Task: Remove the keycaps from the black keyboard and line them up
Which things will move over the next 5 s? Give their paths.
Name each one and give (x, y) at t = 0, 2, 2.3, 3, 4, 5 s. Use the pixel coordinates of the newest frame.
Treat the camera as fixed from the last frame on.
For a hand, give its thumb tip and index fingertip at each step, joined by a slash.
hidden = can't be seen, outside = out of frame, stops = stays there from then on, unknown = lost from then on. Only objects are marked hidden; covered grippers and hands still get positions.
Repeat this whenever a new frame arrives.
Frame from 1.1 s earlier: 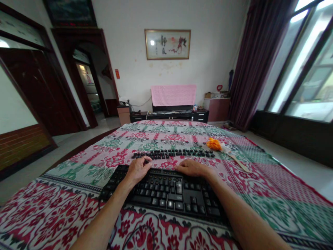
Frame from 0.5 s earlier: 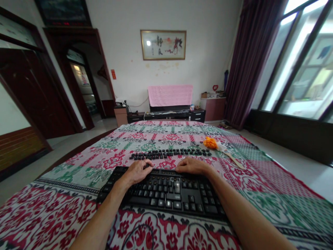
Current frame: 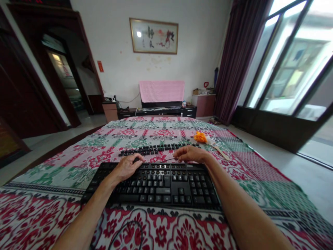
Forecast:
black keyboard: (152, 185) (152, 175) (152, 176) (147, 179) (147, 182) (146, 184)
wire keycap puller with black handle: (136, 160) (127, 157) (127, 157) (129, 159) (132, 161) (133, 163)
left hand: (142, 162)/(143, 162) (134, 160)/(135, 160) (134, 160)/(135, 160) (136, 163)/(136, 163) (137, 164)/(137, 165) (139, 164)/(139, 165)

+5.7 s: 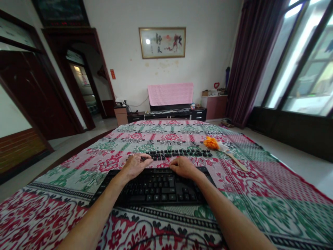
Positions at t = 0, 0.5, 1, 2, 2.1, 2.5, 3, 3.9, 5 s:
wire keycap puller with black handle: (143, 160) (156, 163) (145, 167) (146, 166) (146, 165) (147, 163) (153, 159) (155, 163) (154, 166)
left hand: (152, 160)/(151, 160) (162, 160)/(158, 163) (149, 164)/(147, 165) (151, 171)/(151, 168) (153, 170)/(152, 169) (154, 165)/(152, 167) (155, 171)/(156, 173) (147, 172)/(149, 172) (147, 172)/(150, 172)
right hand: (173, 167)/(173, 172) (184, 168)/(180, 170) (184, 167)/(182, 170) (169, 168)/(168, 171) (169, 167)/(168, 171) (165, 168)/(161, 166) (151, 157)/(150, 160) (155, 165)/(152, 164) (154, 170)/(151, 171)

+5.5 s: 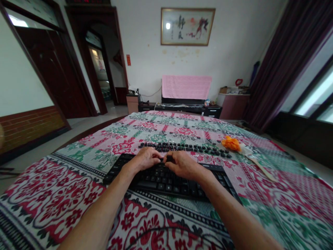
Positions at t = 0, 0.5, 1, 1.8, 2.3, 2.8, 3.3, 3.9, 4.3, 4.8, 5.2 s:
wire keycap puller with black handle: (170, 159) (168, 158) (168, 158) (173, 156) (178, 149) (178, 150) (183, 147) (198, 147) (195, 148) stops
black keycap: hidden hidden hidden (163, 163) (169, 158) (170, 159) (176, 155) (182, 152) (178, 152) stops
left hand: (159, 161)/(162, 161) (158, 160)/(162, 159) (159, 161)/(162, 162) (159, 161)/(163, 160) (166, 164)/(169, 158) (169, 163)/(170, 161) (164, 160)/(165, 160) (183, 154)/(184, 152) (180, 156)/(178, 157) (181, 153)/(179, 154) (181, 152)/(179, 154)
right hand: (169, 165)/(165, 166) (168, 164)/(165, 166) (168, 164)/(165, 165) (170, 160)/(168, 159) (174, 154)/(172, 153) (174, 154)/(171, 154) (179, 150)/(178, 149) (195, 151)/(193, 150) stops

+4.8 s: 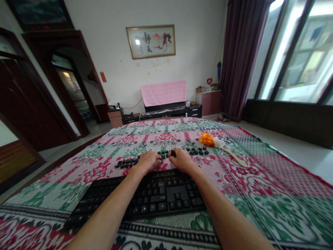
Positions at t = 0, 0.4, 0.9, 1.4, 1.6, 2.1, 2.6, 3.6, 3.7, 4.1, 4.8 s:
wire keycap puller with black handle: (173, 154) (172, 154) (172, 154) (164, 159) (163, 160) (153, 169) (148, 173) (147, 172) (146, 172) (145, 172) (142, 174)
left hand: (160, 161)/(160, 163) (160, 161)/(160, 163) (158, 157)/(160, 158) (144, 170)/(147, 169) (145, 172)/(148, 171) (143, 172)/(146, 171) (143, 173)/(146, 173) (143, 177)/(145, 177) stops
right hand: (171, 157)/(170, 157) (171, 157)/(170, 157) (170, 158)/(168, 158) (161, 165)/(158, 165) (160, 169)/(157, 169) (150, 177)/(147, 177) (149, 180)/(144, 183) (147, 181)/(144, 182) stops

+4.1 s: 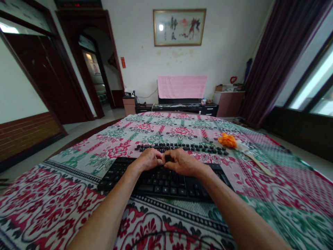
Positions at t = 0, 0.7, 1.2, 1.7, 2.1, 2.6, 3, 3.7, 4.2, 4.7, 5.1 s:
wire keycap puller with black handle: (168, 158) (166, 160) (174, 149) (180, 146) (180, 148) (181, 151) (185, 149) (186, 149) (193, 146) stops
black keycap: hidden (163, 165) (167, 161) (172, 159) (174, 160) (173, 161) (172, 161) (171, 159) (170, 160) (179, 151) (178, 151)
left hand: (162, 162)/(162, 163) (162, 162)/(162, 164) (162, 162)/(165, 161) (172, 164)/(174, 160) (173, 162)/(174, 163) (172, 166)/(175, 164) (174, 165)/(175, 162) (174, 163)/(176, 159) (173, 164)/(173, 162) (182, 153)/(182, 152) (181, 152)/(181, 154)
right hand: (168, 165)/(166, 166) (168, 165)/(166, 168) (173, 154)/(170, 155) (177, 152)/(174, 153) (177, 155)/(174, 154) (177, 159)/(176, 158) (181, 156)/(180, 155) (184, 155)/(181, 154) (191, 151)/(188, 150) (194, 151)/(191, 150) (195, 151)/(190, 149)

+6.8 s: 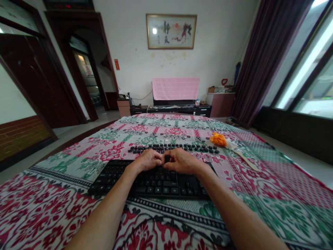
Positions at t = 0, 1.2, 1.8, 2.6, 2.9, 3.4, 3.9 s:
wire keycap puller with black handle: (168, 158) (171, 155) (162, 157) (172, 146) (173, 151) (186, 144) (192, 146)
black keycap: hidden (164, 166) (165, 163) (167, 159) (169, 164) (167, 163) (163, 161)
left hand: (160, 163)/(162, 165) (162, 165)/(164, 164) (161, 165)/(160, 166) (168, 163)/(169, 163) (168, 166)/(168, 165) (171, 166)/(170, 166) (166, 165)/(168, 164)
right hand: (168, 166)/(164, 166) (167, 164)/(165, 161) (164, 161)/(161, 163) (170, 153)/(167, 152) (171, 159)/(169, 158) (180, 151)/(180, 149) (190, 151)/(187, 150)

